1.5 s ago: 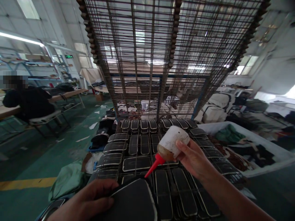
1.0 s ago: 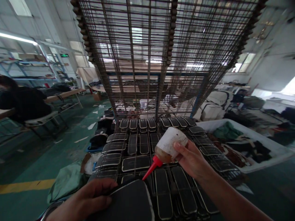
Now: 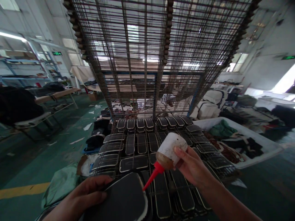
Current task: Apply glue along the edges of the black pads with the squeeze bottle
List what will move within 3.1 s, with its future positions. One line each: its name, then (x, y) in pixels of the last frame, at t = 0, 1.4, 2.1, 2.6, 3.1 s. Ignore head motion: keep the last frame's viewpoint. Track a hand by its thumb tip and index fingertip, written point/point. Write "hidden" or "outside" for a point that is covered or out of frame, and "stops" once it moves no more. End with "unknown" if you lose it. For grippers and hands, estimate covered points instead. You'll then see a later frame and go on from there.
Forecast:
glue squeeze bottle with red nozzle: (170, 152) (168, 154) (163, 171) (160, 180) (166, 166)
black rounded rectangular pad: (121, 203) (120, 190) (116, 194) (111, 186) (113, 180)
left hand: (107, 192)/(114, 181) (117, 181)/(119, 177) (117, 172)/(116, 171) (109, 169)/(106, 168) (100, 180)/(99, 176)
right hand: (176, 147)/(173, 146) (171, 149)/(171, 148) (167, 170)/(169, 155) (164, 182)/(168, 160) (171, 168)/(176, 154)

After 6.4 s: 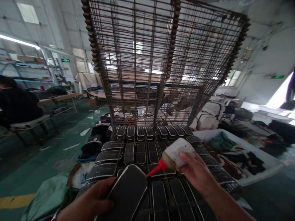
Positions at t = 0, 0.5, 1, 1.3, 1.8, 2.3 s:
glue squeeze bottle with red nozzle: (177, 155) (177, 158) (175, 164) (171, 174) (169, 192) (173, 206)
black rounded rectangular pad: (125, 195) (128, 194) (128, 192) (126, 195) (120, 207) (118, 204)
left hand: (119, 207)/(131, 185) (122, 203)/(134, 183) (125, 196)/(133, 179) (125, 194)/(132, 180) (122, 190)/(126, 180) (116, 182)/(116, 180)
right hand: (182, 153)/(179, 149) (181, 156)/(180, 152) (179, 163)/(178, 159) (176, 174)/(175, 160) (178, 199)/(173, 171) (180, 217)/(177, 179)

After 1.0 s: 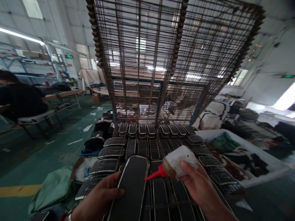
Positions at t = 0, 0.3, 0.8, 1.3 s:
glue squeeze bottle with red nozzle: (178, 163) (175, 173) (172, 191) (177, 206)
black rounded rectangular pad: (130, 189) (128, 192) (122, 203) (120, 199)
left hand: (127, 193)/(135, 176) (127, 190)/(134, 177) (124, 186)/(129, 177) (118, 178)/(118, 176)
right hand: (183, 162)/(182, 158) (180, 173)/(178, 159) (182, 199)/(177, 170) (184, 217)/(180, 178)

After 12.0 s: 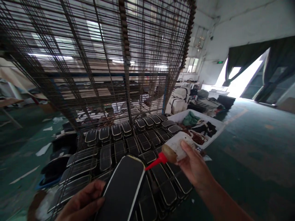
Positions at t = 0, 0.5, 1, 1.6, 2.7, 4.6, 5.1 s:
glue squeeze bottle with red nozzle: (176, 149) (171, 151) (167, 168) (162, 192) (166, 186) (156, 192) (157, 190)
black rounded rectangular pad: hidden (120, 196) (115, 207) (107, 215) (107, 192) (129, 179) (115, 197)
right hand: (182, 142)/(179, 142) (176, 145)/(174, 144) (172, 161)/(170, 157) (168, 189)/(164, 168) (172, 186)/(171, 167) (163, 180)/(152, 178) (164, 173)/(153, 170)

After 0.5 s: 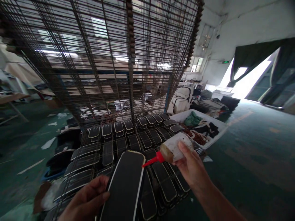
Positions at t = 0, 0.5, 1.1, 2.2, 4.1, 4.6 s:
glue squeeze bottle with red nozzle: (175, 149) (170, 164) (165, 186) (168, 181) (159, 187) (160, 184)
black rounded rectangular pad: (124, 188) (120, 198) (112, 205) (111, 185) (131, 174) (119, 189)
left hand: (114, 193)/(112, 186) (113, 190)/(111, 185) (105, 186)/(102, 182) (96, 194)/(90, 192) (84, 190)/(97, 183) (118, 192)/(126, 175)
right hand: (180, 142)/(177, 142) (175, 158)/(173, 154) (171, 183)/(167, 165) (175, 181)/(174, 164) (166, 176)/(155, 173) (167, 169)/(156, 166)

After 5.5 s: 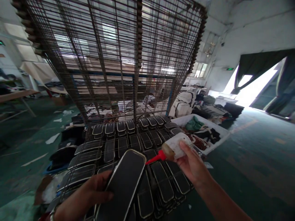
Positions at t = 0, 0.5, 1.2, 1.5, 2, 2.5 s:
glue squeeze bottle with red nozzle: (175, 147) (172, 151) (165, 170) (166, 180) (156, 181) (151, 159)
black rounded rectangular pad: (122, 187) (124, 185) (119, 191) (117, 190) (117, 181) (128, 190)
left hand: (119, 196)/(129, 178) (122, 189)/(131, 173) (119, 181)/(126, 169) (118, 177)/(122, 169) (114, 173)/(114, 168) (121, 187)/(130, 168)
right hand: (181, 142)/(178, 139) (176, 147)/(175, 145) (170, 166)/(168, 154) (174, 184)/(169, 160) (164, 171)/(160, 165) (155, 157)/(156, 148)

